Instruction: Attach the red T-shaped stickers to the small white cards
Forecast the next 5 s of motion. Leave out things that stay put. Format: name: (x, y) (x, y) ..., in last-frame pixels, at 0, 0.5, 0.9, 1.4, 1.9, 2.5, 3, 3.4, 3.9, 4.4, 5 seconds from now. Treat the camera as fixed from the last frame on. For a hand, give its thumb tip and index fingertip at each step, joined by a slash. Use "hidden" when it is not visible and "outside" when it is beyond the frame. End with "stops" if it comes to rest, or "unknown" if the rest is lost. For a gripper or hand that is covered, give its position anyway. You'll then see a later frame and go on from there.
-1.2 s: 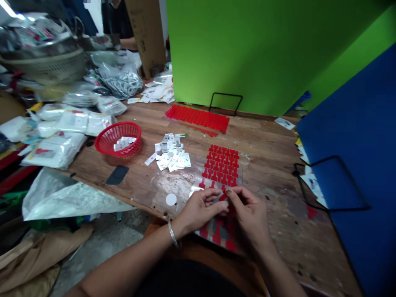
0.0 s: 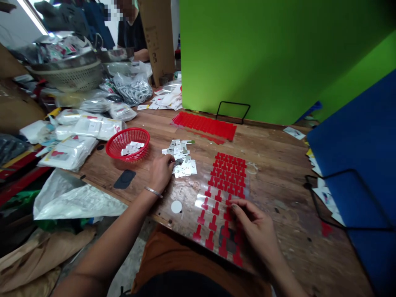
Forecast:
small white card: (177, 163) (195, 187) (194, 188) (195, 181) (213, 177) (216, 176) (217, 177) (223, 183) (223, 187) stops
red T-shaped sticker: hidden hidden hidden hidden hidden (227, 182) (232, 186) (233, 187) (229, 188) stops
left hand: (174, 162)/(174, 161) (191, 188)/(192, 189) (191, 190)/(194, 190) (193, 184)/(191, 183) (218, 177)/(212, 177) (217, 176)/(215, 176) (219, 177)/(216, 177) (228, 190)/(224, 181) (230, 195)/(228, 185) stops
right hand: (233, 205)/(230, 204) (209, 201)/(202, 186) (205, 200)/(195, 184) (236, 189)/(233, 184) (230, 182)/(227, 184) (228, 183)/(224, 185) (236, 182)/(235, 185) (230, 189)/(237, 188) (227, 189)/(233, 188) stops

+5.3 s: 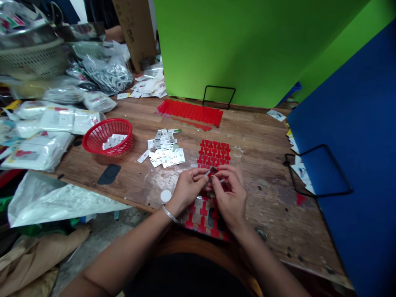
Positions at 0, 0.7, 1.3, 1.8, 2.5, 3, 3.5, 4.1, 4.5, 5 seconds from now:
small white card: (210, 173) (213, 176) (207, 182) (102, 134) hidden hidden hidden hidden hidden hidden
small white card: hidden hidden hidden hidden (175, 151) (178, 174) (176, 174) (195, 159) stops
left hand: (216, 177)/(212, 172) (220, 180)/(215, 174) (215, 183)/(213, 181) (115, 132)/(113, 126) (175, 154)/(174, 153) (175, 177)/(177, 176) (174, 176)/(176, 176) (200, 160)/(194, 161) stops
right hand: (216, 176)/(215, 176) (219, 173)/(221, 175) (212, 176)/(212, 181) (205, 175)/(203, 177) (205, 173)/(200, 168) (188, 181)/(179, 170) (185, 182)/(176, 172) (206, 165)/(205, 167) (206, 166)/(203, 170) (211, 163)/(215, 162)

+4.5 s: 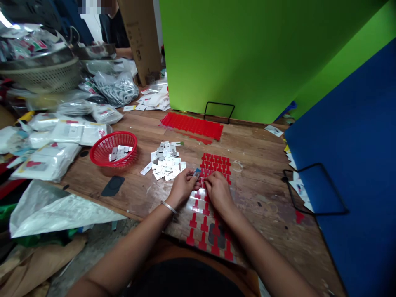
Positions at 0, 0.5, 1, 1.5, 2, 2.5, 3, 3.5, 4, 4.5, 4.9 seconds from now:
small white card: (197, 173) (197, 174) (201, 179) (201, 180) (202, 182) (202, 182) (203, 184) (205, 186) (125, 150) hidden hidden
red T-shaped sticker: hidden (212, 177) (206, 179) (205, 181) (205, 181) (205, 182) (206, 181) (208, 183) hidden hidden hidden
left hand: (199, 175)/(196, 175) (201, 177)/(198, 175) (205, 186)/(204, 178) (208, 186)/(206, 180) (207, 184)/(205, 180) (209, 185)/(205, 181) (209, 186)/(206, 182) (210, 190)/(209, 187) (126, 152)/(129, 144) (171, 176)/(173, 172) (177, 174)/(182, 171)
right hand: (206, 180)/(204, 184) (211, 179)/(215, 178) (206, 182)/(210, 180) (205, 183)/(208, 181) (205, 184)/(207, 182) (211, 180)/(211, 182) (211, 180)/(211, 183) (206, 183)/(208, 186) (199, 185)/(197, 184) (184, 173)/(180, 164) (182, 177)/(184, 176)

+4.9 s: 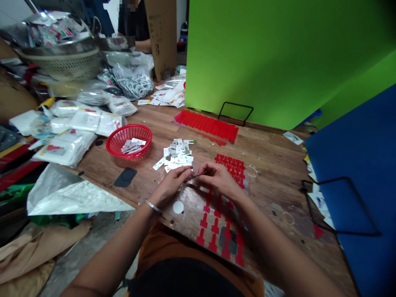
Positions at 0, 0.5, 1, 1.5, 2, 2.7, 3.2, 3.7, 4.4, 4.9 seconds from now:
small white card: (193, 176) (188, 183) (188, 174) (211, 166) (210, 165) (212, 178) (217, 178) (217, 179) (219, 180) (219, 182)
red T-shaped sticker: hidden hidden hidden hidden (219, 173) (218, 181) (220, 180) (219, 181) (220, 183) (221, 185)
left hand: (192, 173)/(195, 170) (186, 185)/(188, 184) (190, 177)/(187, 178) (213, 169)/(212, 166) (215, 168)/(214, 166) (220, 185)/(217, 176) (223, 189)/(220, 180) (223, 190)/(221, 179) (226, 187)/(220, 181) (228, 189)/(223, 183)
right hand: (197, 176)/(198, 175) (195, 191)/(188, 181) (216, 177)/(214, 175) (222, 172)/(220, 172) (221, 173)/(218, 174) (219, 181)/(224, 179) (219, 183)/(223, 182) (219, 184)/(222, 182) (226, 181)/(225, 183) (227, 182)/(227, 184)

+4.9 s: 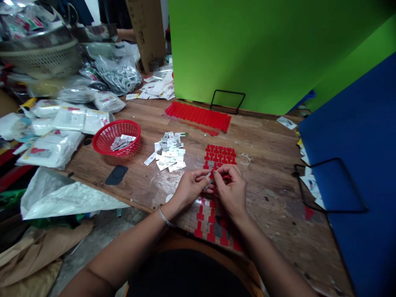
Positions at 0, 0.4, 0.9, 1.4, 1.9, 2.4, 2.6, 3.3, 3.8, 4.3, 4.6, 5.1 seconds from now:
small white card: (210, 172) (212, 182) (209, 181) (161, 154) hidden hidden hidden hidden hidden hidden hidden hidden
small white card: hidden hidden hidden hidden (180, 165) (180, 165) (181, 168) (183, 174) (199, 169) (206, 161) (206, 162) (209, 159)
red T-shaped sticker: (212, 175) (214, 176) (212, 178) (164, 152) hidden hidden hidden hidden hidden hidden hidden hidden
left hand: (218, 179)/(215, 173) (219, 181)/(218, 177) (213, 176)/(212, 181) (171, 158)/(174, 160) (145, 152)/(147, 149) (178, 163)/(181, 167) (182, 167)/(181, 167) (180, 177)/(183, 177) (198, 170)/(197, 172) (209, 162)/(206, 162) (207, 162)/(205, 162) (211, 159)/(211, 160)
right hand: (217, 172)/(218, 174) (216, 174)/(220, 173) (218, 173)/(213, 181) (201, 177)/(199, 182) (179, 168)/(180, 160) (186, 166)/(182, 166) (185, 176)/(180, 175) (191, 183)/(183, 174) (230, 173)/(230, 175) (223, 164)/(220, 165) (223, 164)/(220, 164) (224, 165)/(223, 166)

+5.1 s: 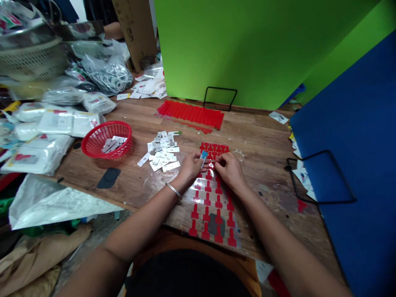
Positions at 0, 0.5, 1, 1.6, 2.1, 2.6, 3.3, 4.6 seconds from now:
small white card: (203, 158) (207, 162) (207, 165) (206, 165) (206, 165) (207, 166) (209, 169) (119, 140)
red T-shaped sticker: (216, 162) (213, 165) (210, 165) (210, 165) (209, 167) (209, 168) (211, 165) hidden
left hand: (205, 158)/(205, 158) (210, 169)/(208, 161) (213, 171)/(211, 164) (212, 173)/(212, 165) (210, 170)/(211, 167) (209, 169)/(210, 166) (211, 170)/(210, 167) (120, 138)/(121, 135)
right hand: (218, 162)/(217, 163) (213, 166)/(218, 164) (211, 167)/(214, 165) (211, 167)/(214, 166) (210, 168)/(214, 167) (211, 167)/(212, 167) (214, 164)/(215, 165) (186, 169)/(185, 171)

